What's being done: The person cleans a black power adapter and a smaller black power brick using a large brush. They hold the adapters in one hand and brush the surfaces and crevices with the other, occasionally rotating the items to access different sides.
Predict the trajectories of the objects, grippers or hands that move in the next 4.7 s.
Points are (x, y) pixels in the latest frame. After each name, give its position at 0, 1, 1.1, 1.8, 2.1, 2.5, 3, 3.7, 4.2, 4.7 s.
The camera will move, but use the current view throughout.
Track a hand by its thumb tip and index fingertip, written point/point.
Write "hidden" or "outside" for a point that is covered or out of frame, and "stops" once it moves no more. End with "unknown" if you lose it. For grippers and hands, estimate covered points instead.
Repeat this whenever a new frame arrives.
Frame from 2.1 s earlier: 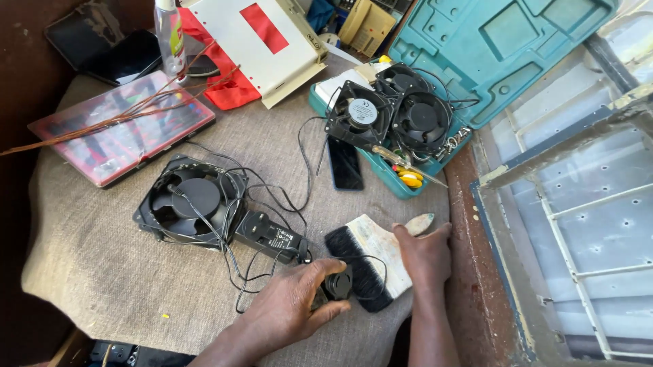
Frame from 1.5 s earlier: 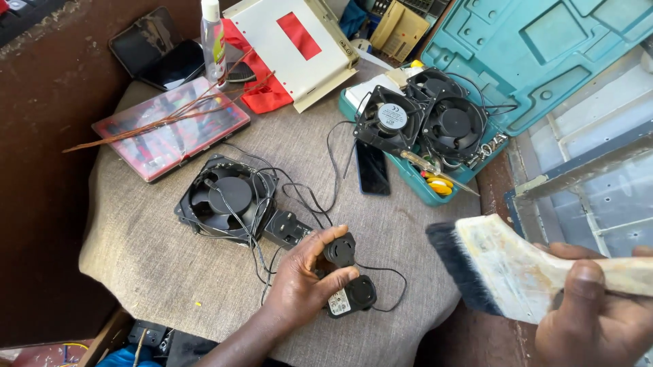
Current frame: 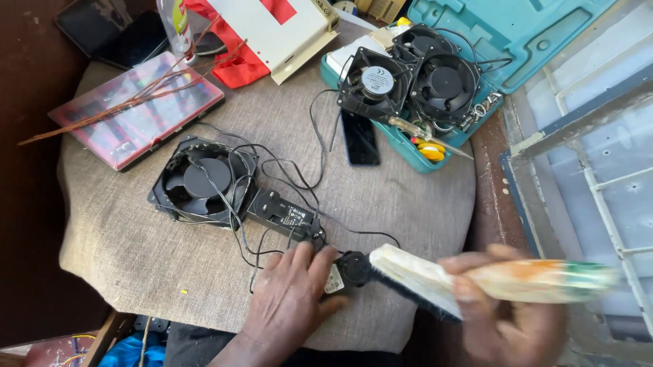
wide paintbrush with black bristles: (439, 282) (399, 257) (408, 261) (470, 222) (439, 221) (433, 211) (433, 212) (411, 202) stops
small black power adapter with white label: (345, 272) (342, 260) (343, 262) (342, 260) (336, 266) (338, 262) (338, 269) (344, 257) (341, 260) (318, 259)
round black detachable plug head: hidden hidden hidden hidden hidden hidden hidden (311, 267) (285, 250) (308, 252)
left hand: (346, 300)/(332, 254) (344, 282)/(317, 264) (347, 281)/(318, 262) (349, 278)/(317, 261) (345, 290)/(313, 260) (345, 282)/(317, 256) (343, 286)/(316, 263) (352, 283)/(321, 250) (293, 247)/(306, 232) (294, 233)/(326, 213)
right hand: (462, 275)/(471, 263) (423, 255)/(432, 242) (429, 258)/(430, 249) (535, 197)/(562, 197) (486, 203)/(487, 206) (459, 202)/(467, 195) (465, 218)/(481, 198) (375, 271)/(383, 259) (361, 253)/(358, 238) (314, 275)/(322, 235)

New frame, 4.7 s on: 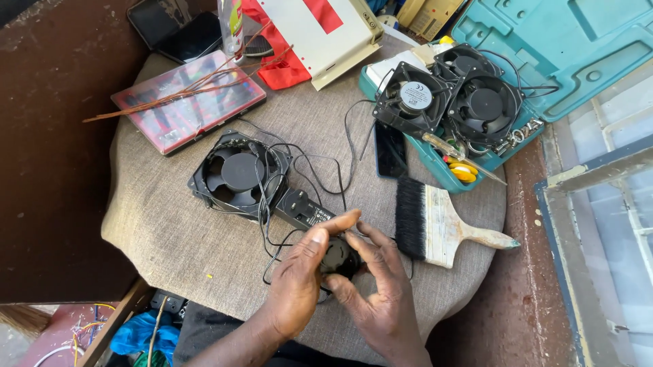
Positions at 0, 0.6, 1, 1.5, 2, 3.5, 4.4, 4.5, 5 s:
small black power adapter with white label: (342, 262) (331, 268) (342, 264) (339, 246) (353, 264) (346, 262) (337, 257) (338, 254) (324, 232)
round black detachable plug head: (333, 254) (361, 245) (376, 240) (398, 237) (397, 243) (393, 248) (371, 255) (370, 253) (354, 231)
left hand: (322, 234)/(354, 218) (327, 273)/(318, 229) (347, 293)/(325, 246) (339, 258)/(342, 220) (358, 282)/(357, 240) (349, 274)/(356, 235) (344, 268)/(341, 228) (345, 268)/(341, 226) (331, 244)/(325, 208)
right hand: (335, 278)/(347, 240) (349, 265)/(362, 231) (363, 259)/(378, 229) (378, 249)/(402, 227) (416, 244)/(409, 234) (410, 262)/(409, 232) (366, 263)/(363, 243) (361, 260)/(360, 241) (347, 236)/(349, 223)

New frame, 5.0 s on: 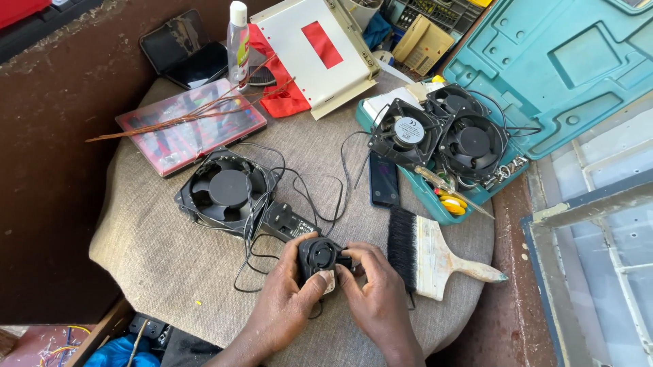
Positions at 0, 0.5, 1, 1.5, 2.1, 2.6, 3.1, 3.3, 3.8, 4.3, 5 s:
wide paintbrush with black bristles: (431, 257) (431, 257) (402, 262) (404, 304) stops
round black detachable plug head: (347, 262) (427, 214) (426, 230) (433, 236) (443, 245) (404, 254) (418, 250) (450, 247) hidden hidden hidden
dark blue smartphone: (384, 179) (384, 179) (384, 179) (383, 182) (389, 212) (388, 212) (395, 215) stops
right hand: (340, 268)/(342, 254) (431, 207)/(430, 200) (417, 227)/(417, 219) (383, 199)/(408, 207) (415, 237)/(432, 217) (393, 251)/(397, 213) (409, 248)/(422, 212) (438, 247)/(440, 228) (401, 230)/(420, 229) (424, 228)/(419, 232) (420, 220)/(412, 206)

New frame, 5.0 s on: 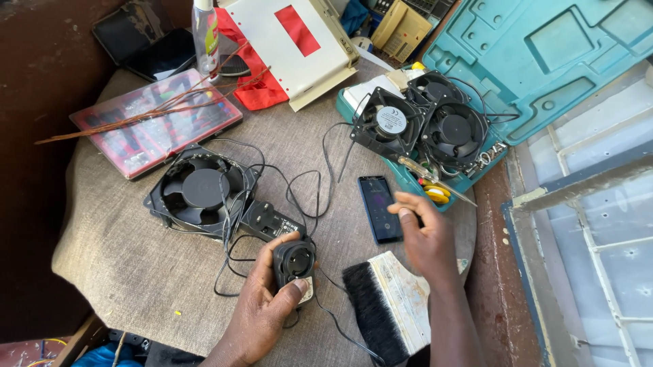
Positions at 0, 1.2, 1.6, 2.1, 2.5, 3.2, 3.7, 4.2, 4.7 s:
small black power adapter with white label: (294, 269) (306, 293) stops
round black detachable plug head: hidden (376, 274) (370, 278) (370, 283) (366, 274) (352, 277) (342, 282) (339, 288) (331, 287)
left hand: (302, 282)/(297, 234) (291, 271)/(322, 257) (291, 272)/(321, 256) (293, 273)/(320, 255) (293, 273)/(321, 254) (294, 275)/(319, 255) (305, 283)/(320, 254) (312, 287)/(320, 257) (310, 287)/(319, 257)
right hand: (404, 211)/(396, 196) (398, 262)/(372, 243) (366, 299)/(371, 245) (394, 290)/(368, 252) (377, 299)/(363, 250) (371, 283)/(351, 264) (363, 283)/(343, 265) (351, 284)/(347, 278) (342, 291)/(341, 277)

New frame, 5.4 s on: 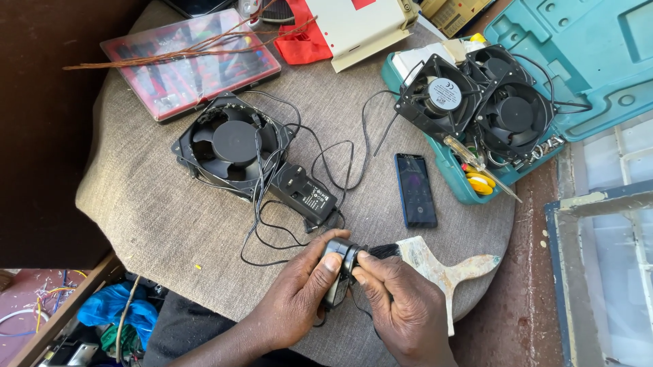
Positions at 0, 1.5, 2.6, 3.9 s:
small black power adapter with white label: (336, 270) (376, 282) (369, 247) (355, 210)
round black detachable plug head: (350, 262) (389, 297) (383, 243) hidden
rectangular black power brick: (303, 194) (303, 194) (303, 171) (297, 209)
left hand: (335, 259)/(350, 234) (371, 285)/(381, 237) (319, 198)/(345, 126) (284, 216)/(292, 180)
right hand: (358, 276)/(361, 258) (349, 303)/(378, 241) (361, 242)/(373, 215) (351, 202)/(338, 173)

